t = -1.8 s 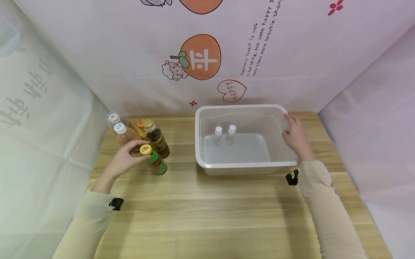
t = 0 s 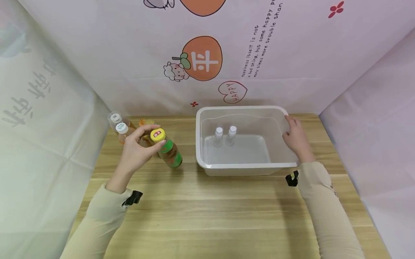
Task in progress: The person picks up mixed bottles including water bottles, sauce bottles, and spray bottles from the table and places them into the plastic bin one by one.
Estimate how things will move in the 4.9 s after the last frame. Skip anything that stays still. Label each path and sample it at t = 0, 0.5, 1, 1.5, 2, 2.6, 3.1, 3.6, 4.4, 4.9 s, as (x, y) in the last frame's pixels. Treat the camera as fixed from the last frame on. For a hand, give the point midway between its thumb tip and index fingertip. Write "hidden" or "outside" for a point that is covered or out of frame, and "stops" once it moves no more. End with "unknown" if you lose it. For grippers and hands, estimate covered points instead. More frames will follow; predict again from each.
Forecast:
green-label sauce bottle with yellow cap: (168, 151) (173, 134) (193, 125) (208, 128) (215, 130) (214, 137) (211, 143) stops
left hand: (166, 135) (174, 111) (197, 100) (217, 104) (226, 109) (223, 121) (220, 128) stops

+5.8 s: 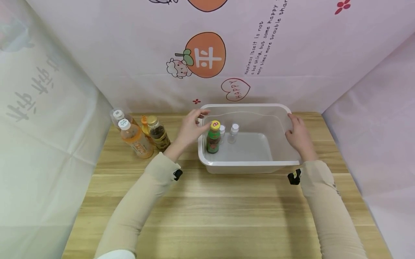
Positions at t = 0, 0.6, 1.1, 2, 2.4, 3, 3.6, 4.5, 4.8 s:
left hand: (214, 117) (186, 106) (161, 108) (157, 115) (159, 117) (158, 119) stops

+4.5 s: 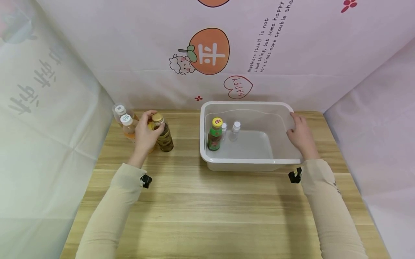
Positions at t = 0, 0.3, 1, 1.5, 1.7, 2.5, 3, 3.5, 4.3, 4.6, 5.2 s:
amber bottle with gold cap: (164, 135) (163, 135) (166, 135) (168, 127) (169, 123) (189, 111) (212, 113) (232, 116) (242, 130) (241, 131) (236, 134)
left hand: (164, 118) (162, 118) (163, 118) (164, 105) (164, 99) (187, 78) (217, 78) (242, 85) (255, 111) (255, 113) (248, 119)

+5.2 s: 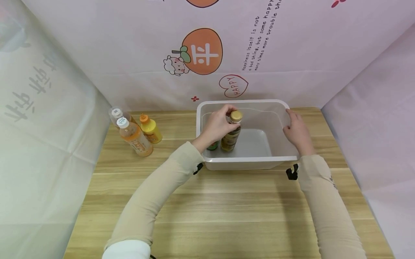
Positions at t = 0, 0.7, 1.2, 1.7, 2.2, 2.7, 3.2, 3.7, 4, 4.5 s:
left hand: (243, 117) (238, 118) (239, 118) (240, 117) (240, 108) (229, 108) (219, 105) (201, 103) (187, 100) (162, 99)

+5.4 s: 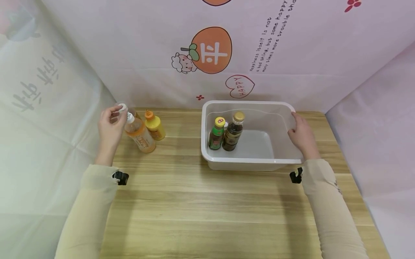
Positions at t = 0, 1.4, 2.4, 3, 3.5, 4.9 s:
pale orange drink bottle with white cap: (140, 135) (145, 136) (152, 133) (161, 126) (175, 113) (236, 116)
left hand: (128, 109) (141, 119) (144, 115) (153, 105) (160, 90) (239, 88)

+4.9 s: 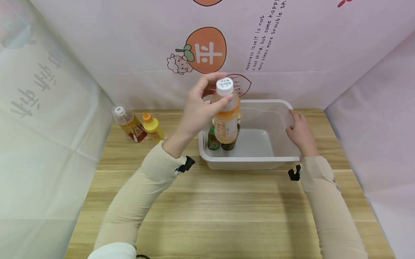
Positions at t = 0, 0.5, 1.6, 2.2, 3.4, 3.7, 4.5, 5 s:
pale orange drink bottle with white cap: (226, 115) (241, 124) (253, 134) (252, 127) (250, 123) stops
left hand: (233, 87) (256, 96) (270, 113) (268, 110) (260, 106) stops

